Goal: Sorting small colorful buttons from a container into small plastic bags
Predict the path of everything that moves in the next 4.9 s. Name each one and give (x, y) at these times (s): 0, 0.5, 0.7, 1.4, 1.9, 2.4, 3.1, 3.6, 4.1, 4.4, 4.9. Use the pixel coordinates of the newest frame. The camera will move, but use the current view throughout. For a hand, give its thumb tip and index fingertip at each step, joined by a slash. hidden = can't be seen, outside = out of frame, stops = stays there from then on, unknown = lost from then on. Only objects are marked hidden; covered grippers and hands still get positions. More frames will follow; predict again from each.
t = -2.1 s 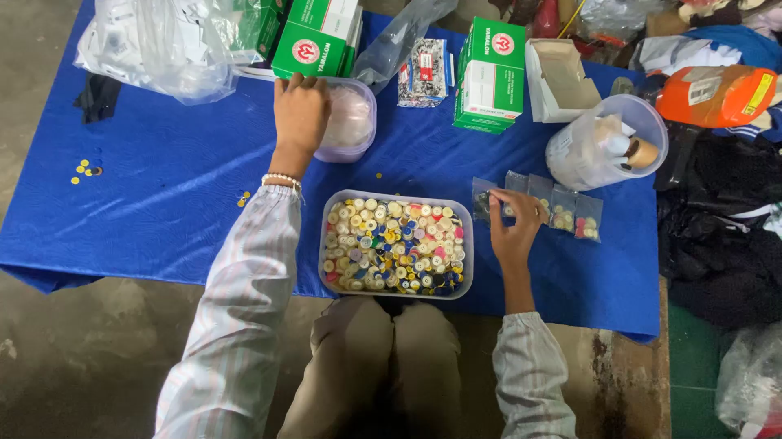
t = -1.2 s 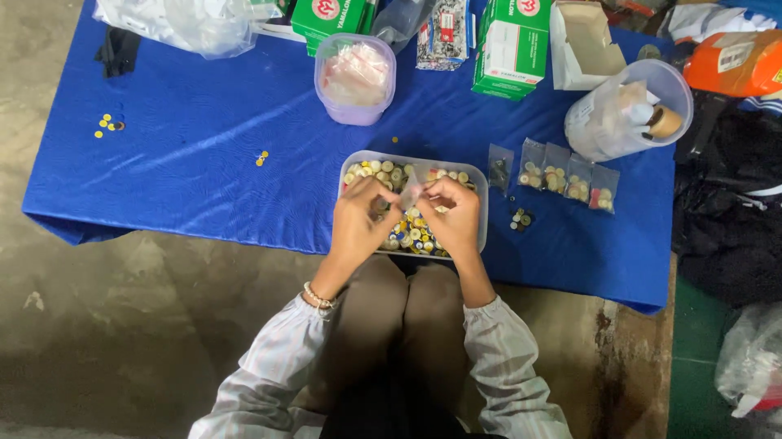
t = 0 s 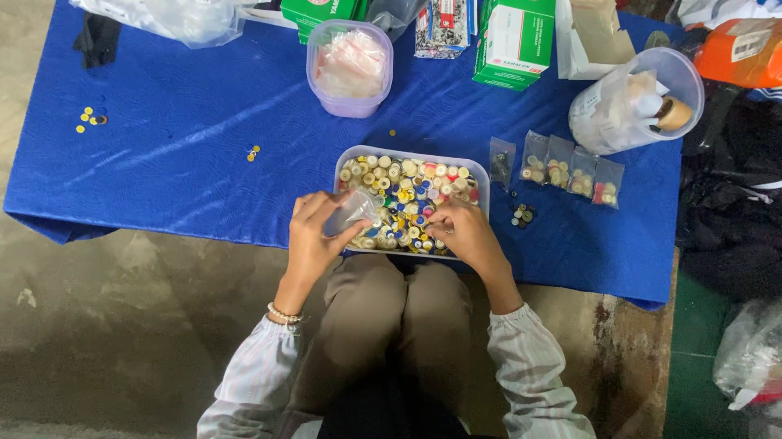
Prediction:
small clear zip bag for buttons: (352, 211) (389, 211) (400, 207) (392, 191) (380, 185) (382, 190) (381, 187) (379, 187) (390, 191) (389, 192) (385, 187)
left hand: (367, 225)/(352, 197) (396, 221)/(388, 200) (411, 217)/(405, 196) (403, 196)/(395, 182) (390, 196)/(374, 176) (391, 200)/(379, 181) (391, 195)/(379, 179) (389, 195)/(378, 173) (405, 200)/(394, 178) (403, 196)/(395, 175) (392, 197)/(384, 175)
right hand: (429, 231)/(430, 221) (430, 216)/(438, 204) (414, 197)/(420, 189) (411, 188)/(404, 183) (407, 232)/(411, 221) (408, 217)/(408, 209) (409, 188)/(410, 189) (390, 233)/(394, 226) (404, 187)/(408, 178) (407, 183)/(398, 178) (414, 222)/(412, 211)

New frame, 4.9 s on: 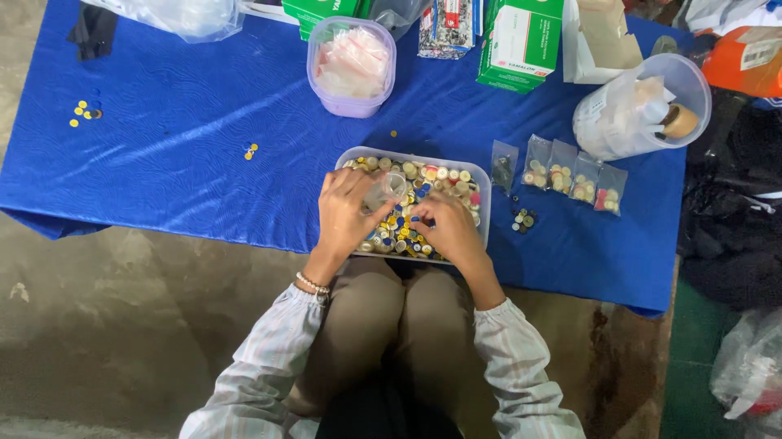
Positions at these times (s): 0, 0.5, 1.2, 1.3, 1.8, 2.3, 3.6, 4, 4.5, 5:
small clear zip bag for buttons: (385, 190) (397, 193) (427, 190) (428, 189) (414, 188) (385, 184) (379, 184) (382, 187) (392, 190) (413, 189)
left hand: (391, 200)/(384, 178) (407, 201)/(405, 180) (427, 215)/(433, 184) (417, 211)/(427, 196) (419, 212)/(424, 178) (393, 188)/(390, 160) (389, 194)/(378, 154) (393, 199)/(382, 154) (401, 201)/(396, 159) (404, 200)/(415, 182)
right hand: (414, 226)/(412, 215) (413, 189)/(418, 178) (447, 181)/(442, 178) (449, 180)/(444, 178) (439, 182)/(434, 176) (425, 195)/(421, 189) (418, 208)/(414, 206) (405, 216)/(410, 210) (411, 185)/(410, 180) (431, 178)/(426, 176)

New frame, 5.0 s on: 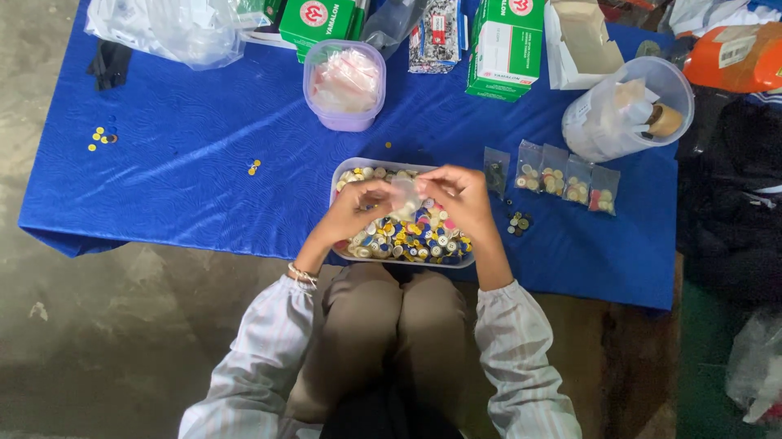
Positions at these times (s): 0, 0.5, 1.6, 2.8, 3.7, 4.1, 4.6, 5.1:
small clear zip bag for buttons: (404, 195) (400, 186) (390, 197) (386, 196) (385, 196) (391, 195) (399, 194) (397, 191)
left hand: (396, 206)/(406, 188) (410, 210)/(398, 164) (399, 204)/(391, 179) (396, 203)/(388, 176) (398, 205)/(391, 173) (394, 220)/(396, 171) (409, 224)/(411, 198) (414, 220)/(417, 197)
right hand: (421, 185)/(416, 182) (417, 188)/(416, 181) (412, 228)/(416, 222) (418, 207)/(417, 196) (406, 193)/(400, 190) (404, 195)/(401, 189) (404, 187)/(411, 166) (408, 182)/(414, 164)

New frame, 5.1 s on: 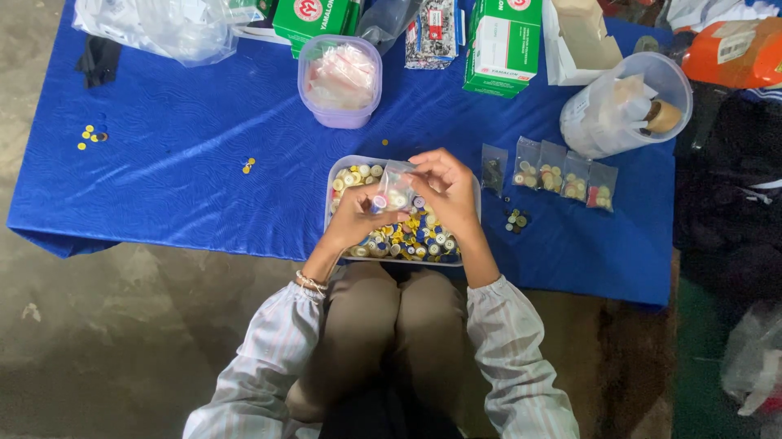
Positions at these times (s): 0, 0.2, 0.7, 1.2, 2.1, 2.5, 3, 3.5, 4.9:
small clear zip bag for buttons: (395, 188) (395, 188) (401, 189) (403, 204) (402, 208) (405, 207) (518, 157) (504, 159) (504, 152)
left hand: (412, 217)/(415, 194) (405, 210)/(413, 186) (390, 185)/(406, 187) (398, 197)/(408, 189) (396, 202)/(404, 199) (392, 196)/(404, 196) (374, 182)/(380, 155) (362, 185)/(369, 165) (335, 101)/(327, 92)
right hand: (406, 178)/(412, 160) (404, 182)/(410, 163) (416, 176)/(413, 165) (410, 201)/(410, 195) (409, 201)/(405, 198) (412, 202)/(423, 210) (530, 155)/(525, 154) (493, 176)/(498, 168) (507, 165)/(502, 163)

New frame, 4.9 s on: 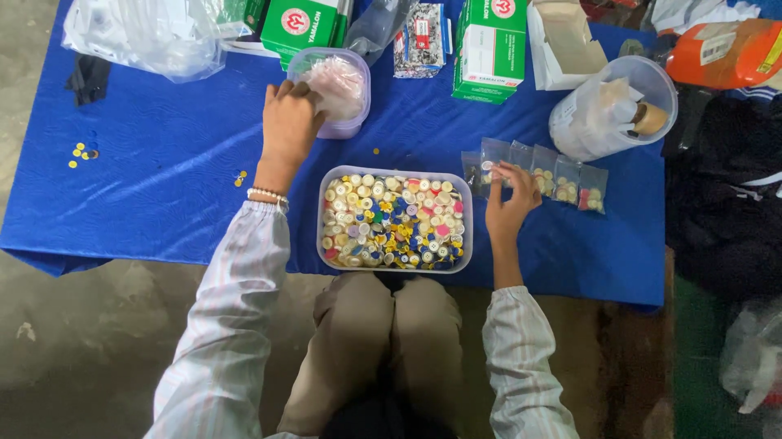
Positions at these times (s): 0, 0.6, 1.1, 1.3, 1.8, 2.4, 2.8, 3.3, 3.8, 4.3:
small clear zip bag for buttons: hidden (373, 124) (390, 220) (389, 217) (393, 203) (402, 212) (390, 221) (383, 218) (356, 215) (379, 221)
left hand: (325, 114)/(316, 105) (365, 160)/(360, 172) (388, 217)/(381, 210) (377, 228)/(371, 207) (397, 213)/(386, 205) (393, 225)/(392, 225) (402, 232)/(394, 214) (394, 219)/(381, 208) (366, 227)/(359, 202) (389, 227)/(384, 209)
right hand: (497, 173)/(492, 170) (451, 176)/(441, 172) (415, 205)/(405, 192) (408, 223)/(388, 194) (405, 210)/(408, 205) (408, 216)/(415, 212) (405, 213)/(418, 206) (404, 205)/(410, 197) (393, 234)/(404, 236) (397, 221)/(396, 212)

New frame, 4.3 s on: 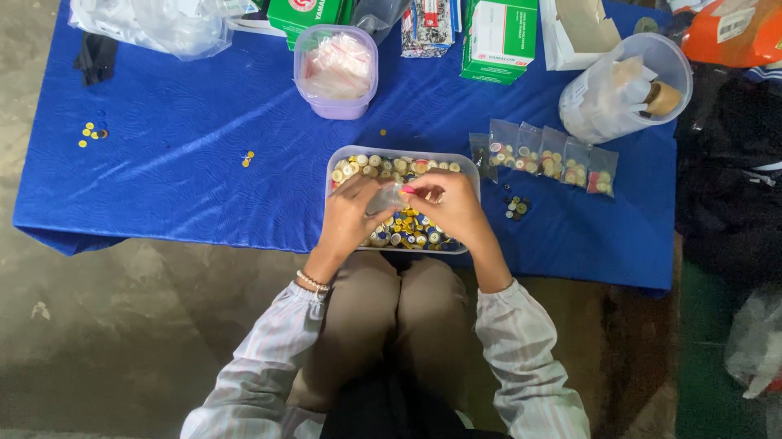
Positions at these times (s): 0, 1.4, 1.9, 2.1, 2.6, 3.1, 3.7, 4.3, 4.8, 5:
small clear zip bag for buttons: (386, 198) (388, 194) (386, 188) (390, 185) (393, 189) (397, 194) (394, 194) (403, 179) (386, 186) (391, 187)
left hand: (396, 204)/(391, 185) (397, 205)/(392, 176) (398, 199)/(389, 175) (397, 198)/(386, 173) (404, 202)/(393, 176) (406, 204)/(401, 181) (414, 208)/(404, 184) (404, 191)/(400, 161) (389, 196)/(385, 171) (396, 199)/(391, 173)
right hand: (404, 198)/(404, 188) (409, 190)/(411, 179) (405, 187)/(394, 174) (433, 185)/(425, 179) (443, 211)/(448, 214) (414, 192)/(408, 181) (414, 197)/(412, 192) (417, 185)/(413, 177) (432, 196)/(427, 191) (432, 190)/(428, 180)

